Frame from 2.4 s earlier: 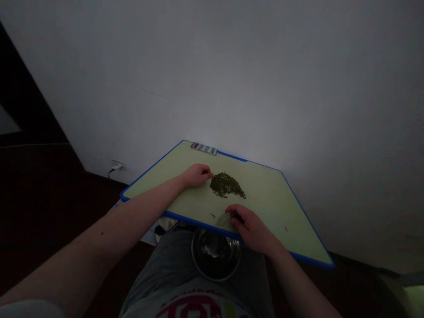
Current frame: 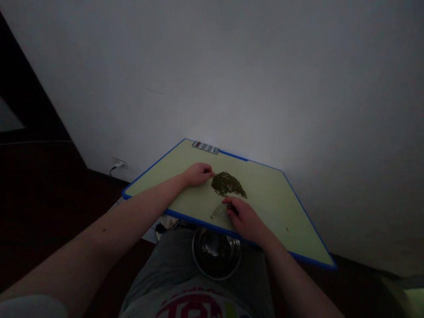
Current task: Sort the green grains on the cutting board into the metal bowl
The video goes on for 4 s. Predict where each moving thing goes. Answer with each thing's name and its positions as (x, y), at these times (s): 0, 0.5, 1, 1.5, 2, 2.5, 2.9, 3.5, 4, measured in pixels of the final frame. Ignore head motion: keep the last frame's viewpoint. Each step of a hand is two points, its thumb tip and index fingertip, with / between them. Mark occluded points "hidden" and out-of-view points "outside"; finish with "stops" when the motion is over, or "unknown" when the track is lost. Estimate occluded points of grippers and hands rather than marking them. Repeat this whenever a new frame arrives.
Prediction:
small wire whisk: (222, 208) (217, 210) (220, 213) (220, 209) (223, 215) (219, 201) (219, 210) (233, 219) (239, 193)
right hand: (231, 211)/(223, 203) (225, 210)/(217, 204) (228, 213)/(219, 207) (228, 211)/(220, 204) (231, 217)/(222, 210) (227, 204)/(220, 197) (227, 212)/(218, 206) (242, 220)/(234, 211) (245, 198)/(242, 190)

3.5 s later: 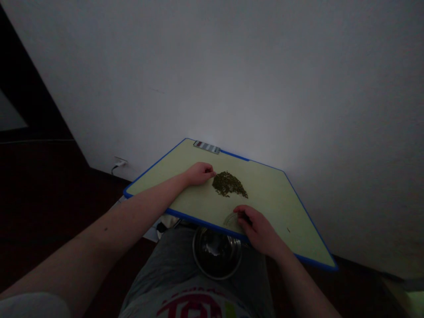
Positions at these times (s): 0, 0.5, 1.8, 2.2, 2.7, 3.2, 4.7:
small wire whisk: (234, 219) (240, 193) (225, 198) (222, 209) (228, 218) (231, 202) (217, 195)
right hand: (243, 219)/(235, 211) (246, 198)/(243, 190) (232, 200)/(225, 193) (230, 210)/(221, 205) (236, 218)/(228, 211) (239, 206)/(232, 198) (222, 194)/(214, 191)

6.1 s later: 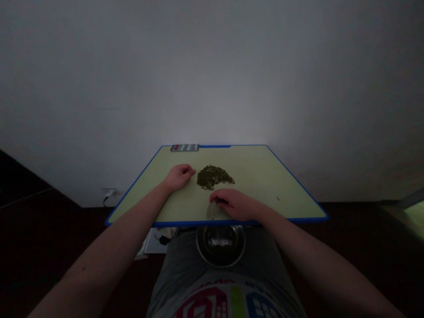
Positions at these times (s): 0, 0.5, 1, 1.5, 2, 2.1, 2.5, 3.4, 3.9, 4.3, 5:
small wire whisk: (214, 208) (223, 208) (230, 205) (231, 211) (231, 188) (225, 182) (220, 181) (219, 188) (222, 197) (223, 204) (225, 210)
right hand: (221, 205)/(210, 203) (231, 209)/(220, 203) (236, 207)/(227, 199) (239, 211)/(229, 205) (237, 191)/(229, 184) (232, 184)/(225, 179) (228, 182)/(219, 177) (227, 187)/(217, 182) (229, 195)/(220, 189) (232, 203)/(221, 198) (234, 209)/(223, 203)

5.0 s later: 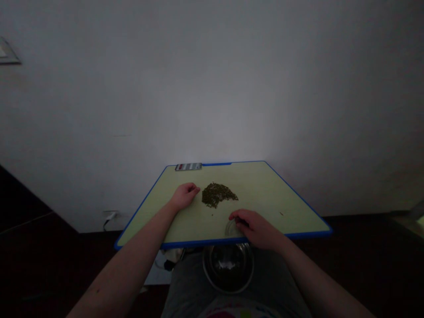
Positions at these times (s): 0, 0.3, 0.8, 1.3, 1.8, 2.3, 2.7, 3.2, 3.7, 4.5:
small wire whisk: (233, 226) (229, 212) (213, 213) (216, 223) (215, 224) (224, 225) (232, 205) (223, 197) (214, 208) (221, 217)
right hand: (241, 225)/(230, 219) (236, 212)/(229, 207) (218, 210)/(209, 209) (222, 220)/(212, 218) (222, 221)/(211, 220) (232, 223)/(221, 220) (238, 206)/(231, 201) (229, 201)/(222, 196) (221, 205)/(213, 203) (228, 214)/(219, 211)

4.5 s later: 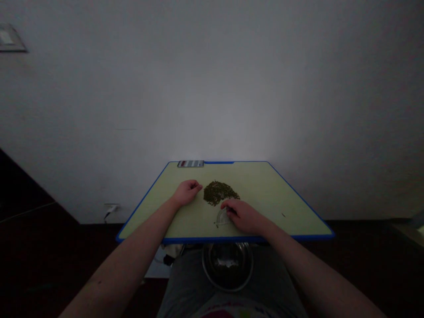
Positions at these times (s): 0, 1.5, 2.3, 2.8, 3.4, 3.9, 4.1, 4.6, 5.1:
small wire whisk: (223, 215) (218, 219) (225, 212) (217, 222) (227, 224) (215, 206) (227, 201) (233, 196) (224, 196)
right hand: (230, 212)/(221, 209) (227, 216)/(218, 212) (233, 212)/(225, 207) (225, 219)/(216, 216) (236, 224)/(227, 218) (222, 211)/(216, 203) (234, 203)/(228, 196) (241, 198)/(236, 191) (231, 201)/(225, 195)

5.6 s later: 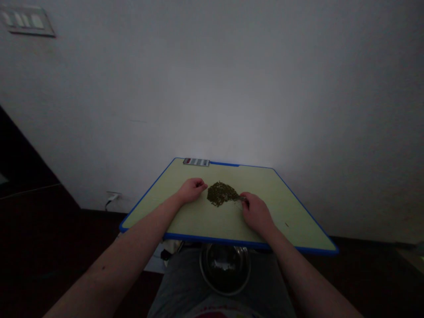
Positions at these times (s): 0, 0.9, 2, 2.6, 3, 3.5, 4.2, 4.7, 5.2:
small wire whisk: (237, 200) (230, 212) (236, 228) (224, 207) (232, 200) (229, 199) (234, 202) (237, 200) (242, 201)
right hand: (246, 202)/(241, 195) (237, 210)/(229, 205) (245, 227)/(235, 222) (230, 211)/(225, 203) (239, 206)/(236, 199) (236, 206)/(232, 199) (239, 205)/(237, 198) (244, 204)/(241, 198) (251, 204)/(248, 198)

